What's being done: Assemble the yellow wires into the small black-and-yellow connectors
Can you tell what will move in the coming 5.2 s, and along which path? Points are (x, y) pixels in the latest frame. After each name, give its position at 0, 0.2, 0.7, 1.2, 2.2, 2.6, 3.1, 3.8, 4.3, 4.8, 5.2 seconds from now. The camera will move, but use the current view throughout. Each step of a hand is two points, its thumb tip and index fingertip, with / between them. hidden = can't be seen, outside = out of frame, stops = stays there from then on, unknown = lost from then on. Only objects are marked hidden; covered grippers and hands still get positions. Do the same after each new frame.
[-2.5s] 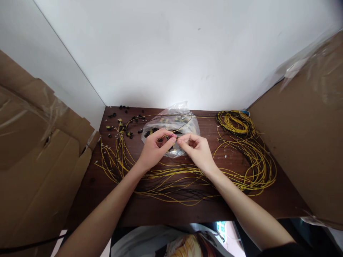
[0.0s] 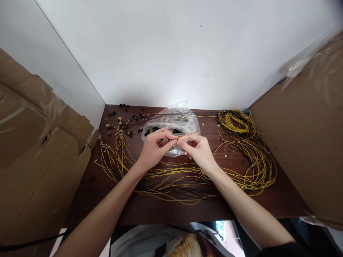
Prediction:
left hand: (178, 141)/(178, 142) (177, 140)/(178, 138) (175, 139)/(178, 138) (177, 141)/(179, 141) (172, 137)/(171, 126) (162, 133)/(171, 134) (173, 141)/(177, 140) (175, 141)/(179, 139) (178, 142)/(179, 140) (178, 142)/(180, 139) (176, 140)/(176, 143)

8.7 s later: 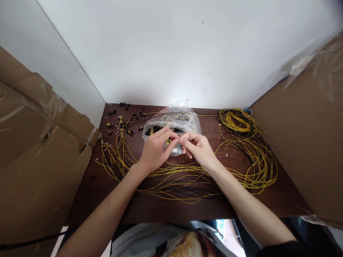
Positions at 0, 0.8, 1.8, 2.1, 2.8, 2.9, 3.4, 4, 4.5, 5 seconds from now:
left hand: (176, 140)/(178, 141) (171, 148)/(174, 140) (176, 147)/(175, 148) (179, 141)/(180, 140) (178, 137)/(183, 132) (179, 138)/(183, 133) (176, 134)/(182, 132) (179, 138)/(184, 133) (179, 137)/(183, 132) (180, 139)/(185, 134)

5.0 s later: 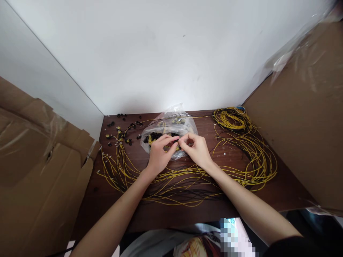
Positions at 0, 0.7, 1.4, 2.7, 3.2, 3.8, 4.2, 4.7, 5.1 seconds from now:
right hand: (180, 141)/(180, 145) (178, 141)/(180, 137) (177, 141)/(182, 141) (178, 141)/(182, 140) (179, 140)/(181, 139) (179, 141)/(181, 144) (180, 142)/(182, 145) (179, 141)/(180, 145) (178, 139)/(178, 143)

